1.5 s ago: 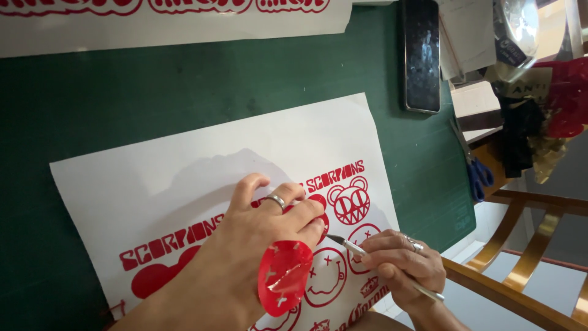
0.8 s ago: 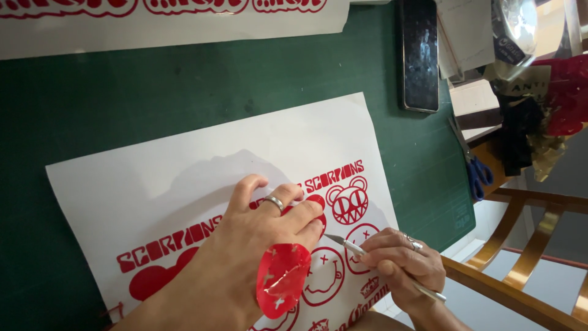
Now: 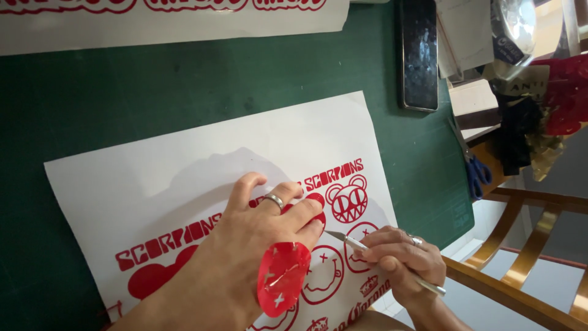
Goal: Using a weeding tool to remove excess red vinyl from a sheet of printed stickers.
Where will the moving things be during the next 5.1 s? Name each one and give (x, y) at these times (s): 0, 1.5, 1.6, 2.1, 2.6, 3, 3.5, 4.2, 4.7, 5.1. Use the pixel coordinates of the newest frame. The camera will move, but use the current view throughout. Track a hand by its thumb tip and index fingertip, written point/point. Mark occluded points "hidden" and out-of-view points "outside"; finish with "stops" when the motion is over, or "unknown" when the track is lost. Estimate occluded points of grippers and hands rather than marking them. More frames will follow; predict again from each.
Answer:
silver craft knife: (384, 261) (377, 264) (378, 264) (380, 262) (380, 257) (381, 259) (383, 259) (370, 284) (365, 285) (364, 285)
round red vinyl scrap: (283, 278) (271, 269) (271, 269) (271, 273) (271, 274) (272, 274) (272, 276) (272, 277) (269, 274) (270, 280)
left hand: (295, 265)/(316, 234) (294, 272)/(311, 233) (288, 279)/(313, 230) (291, 284)/(315, 237) (291, 285)/(316, 239) (293, 286)/(321, 237) (286, 260)/(322, 234) (292, 270)/(319, 234) (296, 280)/(318, 237) (300, 282)/(319, 231)
right hand: (382, 261)/(369, 253) (369, 262)/(359, 256) (368, 266)/(360, 256) (373, 260)/(360, 255) (374, 254)/(359, 250) (374, 254)/(360, 252) (376, 257)/(364, 252) (359, 286)/(350, 271) (347, 288)/(347, 269) (347, 287)/(343, 268)

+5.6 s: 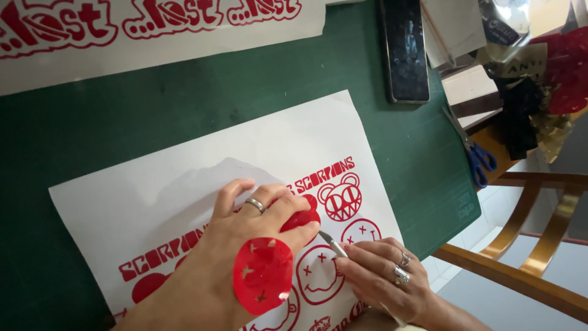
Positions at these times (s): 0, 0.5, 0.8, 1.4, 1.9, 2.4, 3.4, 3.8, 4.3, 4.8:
round red vinyl scrap: (264, 275) (269, 288) (265, 278) (268, 282) (274, 291) (265, 277) (266, 276) (266, 275) (268, 278) (276, 290)
left hand: (288, 270)/(319, 229) (296, 256)/(304, 242) (288, 259)/(296, 242) (294, 268)/(310, 240) (289, 293)/(313, 230) (288, 259)/(310, 235) (291, 265)/(313, 237) (280, 247)/(301, 229) (289, 242)/(301, 235) (289, 278)/(304, 243)
right hand: (345, 278)/(342, 263) (352, 302)/(347, 279) (356, 282)/(347, 269) (360, 280)/(348, 266) (349, 279)/(344, 267) (352, 279)/(345, 267) (347, 277)/(345, 267) (359, 289)/(348, 275) (356, 285)/(346, 271) (349, 283)/(342, 270)

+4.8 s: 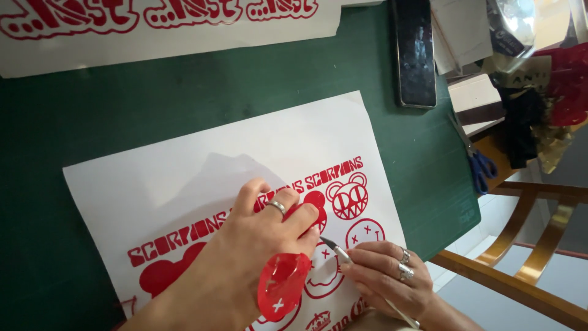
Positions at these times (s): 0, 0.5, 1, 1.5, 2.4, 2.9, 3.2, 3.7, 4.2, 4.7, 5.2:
round red vinyl scrap: (282, 285) (276, 274) (277, 276) (278, 266) (279, 266) (282, 268) (288, 276) (280, 265) (282, 268) (277, 258) (267, 250)
left hand: (295, 274)/(311, 240) (303, 249)/(318, 242) (299, 267)/(316, 238) (292, 229)/(307, 236) (302, 249)/(297, 256) (304, 267)/(305, 250) (292, 280)/(307, 247) (303, 259)/(307, 249) (299, 280)/(313, 244) (288, 239)/(303, 241) (293, 250)/(308, 234)

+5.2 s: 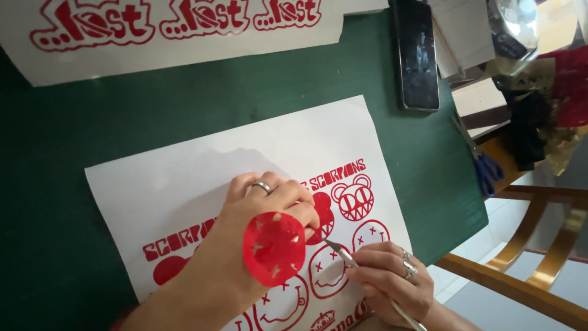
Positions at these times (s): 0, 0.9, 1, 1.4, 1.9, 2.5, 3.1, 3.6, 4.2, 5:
round red vinyl scrap: (274, 247) (272, 260) (272, 260) (278, 265) (290, 273) (269, 249) (265, 267) (262, 252) (273, 301) (273, 312)
left hand: (299, 248)/(314, 232) (299, 261)/(313, 230) (296, 267)/(313, 227) (292, 235)/(300, 238) (304, 233)/(306, 232) (297, 228)/(300, 245) (306, 239)/(308, 217) (286, 262)/(314, 240) (312, 258)/(310, 236) (288, 276)/(304, 244)
right hand: (368, 285)/(353, 270) (365, 284)/(350, 271) (363, 283)/(349, 271) (362, 282)/(347, 271) (359, 282)/(346, 271) (356, 287)/(344, 274) (352, 289)/(343, 271) (348, 287)/(342, 269) (366, 288)/(352, 275) (358, 284)/(346, 272)

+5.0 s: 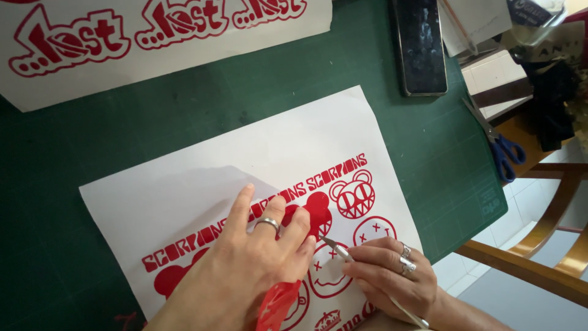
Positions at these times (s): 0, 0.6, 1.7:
round red vinyl scrap: (276, 308) (269, 299) (264, 281)
left hand: (290, 272)/(304, 239) (302, 240)/(307, 230) (291, 277)/(312, 233)

